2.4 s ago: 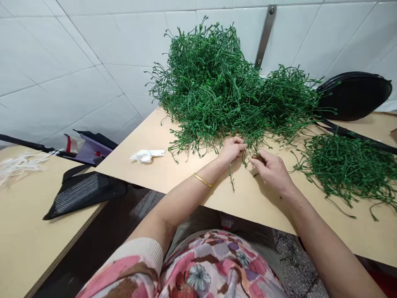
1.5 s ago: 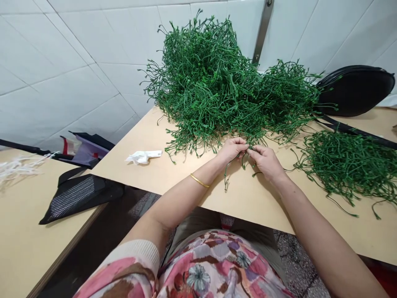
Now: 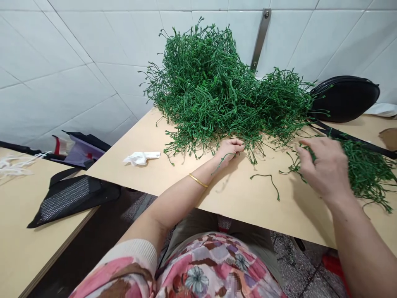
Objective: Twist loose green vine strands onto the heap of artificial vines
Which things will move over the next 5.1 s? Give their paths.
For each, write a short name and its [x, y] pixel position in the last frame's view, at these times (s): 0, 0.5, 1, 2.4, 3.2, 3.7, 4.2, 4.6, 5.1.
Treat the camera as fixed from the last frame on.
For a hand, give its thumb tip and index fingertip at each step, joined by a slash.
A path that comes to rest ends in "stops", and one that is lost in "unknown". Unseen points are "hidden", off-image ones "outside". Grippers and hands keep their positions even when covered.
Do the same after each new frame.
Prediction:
green vine strand: [225, 157] [226, 158] [232, 165] [231, 169] [224, 174] [233, 181] [226, 172] [230, 175] hidden
left hand: [246, 148]/[244, 147] [248, 150]/[245, 149] [248, 154]/[247, 152] [257, 151]/[250, 157] [262, 147]/[253, 156] [268, 152]/[251, 167] [256, 146]/[259, 155] [252, 157]/[251, 159] [246, 145]/[245, 148]
right hand: [297, 150]/[296, 145] [248, 147]/[246, 147] [248, 151]/[250, 153] [254, 163]/[250, 162] [256, 156]/[257, 165] [275, 160]/[273, 173] [327, 132]/[316, 144] [295, 148]/[290, 147] [259, 146]/[258, 152]

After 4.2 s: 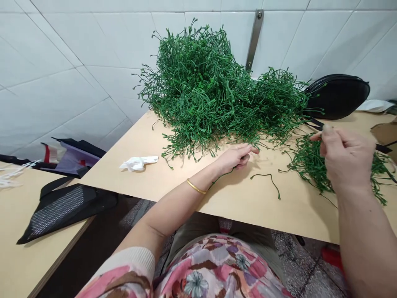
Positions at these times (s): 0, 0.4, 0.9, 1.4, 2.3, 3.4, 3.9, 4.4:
left hand: [255, 146]/[258, 155] [252, 157]/[250, 159] [245, 146]/[244, 149] [250, 154]/[247, 152] [248, 150]/[242, 150] [253, 152]/[246, 157] [252, 158]/[247, 157] [251, 154]/[247, 155]
right hand: [324, 130]/[314, 143] [293, 146]/[288, 146] [258, 146]/[256, 152] [262, 146]/[255, 146] [250, 150]/[252, 163] [252, 152]/[254, 159] stops

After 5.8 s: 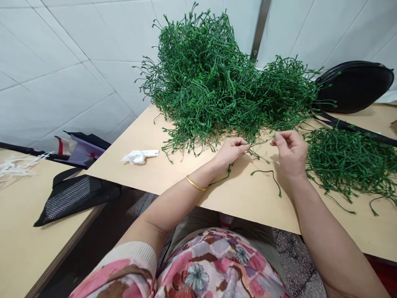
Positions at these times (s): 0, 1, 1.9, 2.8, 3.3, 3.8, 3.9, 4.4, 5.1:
branched green vine strand: [230, 167] [238, 159] [242, 158] [243, 166] [250, 174] [232, 162] stops
bent green vine strand: [273, 173] [273, 173] [273, 173] [273, 173] [275, 188] [278, 206] [278, 206] hidden hidden
left hand: [253, 147]/[245, 151] [252, 148]/[249, 151] [251, 150]/[249, 153] [244, 156]/[244, 161] [252, 161]/[250, 163] [245, 149]/[240, 149] [245, 150]/[240, 150] [247, 146]/[238, 148] [244, 150]/[239, 148]
right hand: [276, 135]/[276, 139] [258, 151]/[253, 145] [254, 153]/[254, 152] [253, 154]/[251, 157] unknown

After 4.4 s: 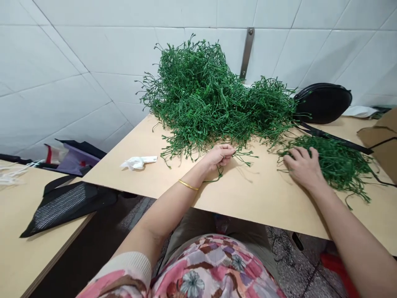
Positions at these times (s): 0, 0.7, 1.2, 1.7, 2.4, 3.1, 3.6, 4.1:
left hand: [239, 150]/[232, 153] [237, 155]/[233, 152] [239, 152]/[232, 153] [240, 154]/[235, 154] [240, 153]/[235, 157] [243, 155]/[234, 159] [242, 157]/[235, 160] [249, 143]/[239, 150]
right hand: [289, 161]/[287, 161] [276, 151]/[274, 147] [292, 151]/[302, 151] [253, 146]/[251, 152] [244, 154]/[240, 151] [242, 152]/[248, 159] [274, 131]/[273, 143] [247, 147]/[246, 150]

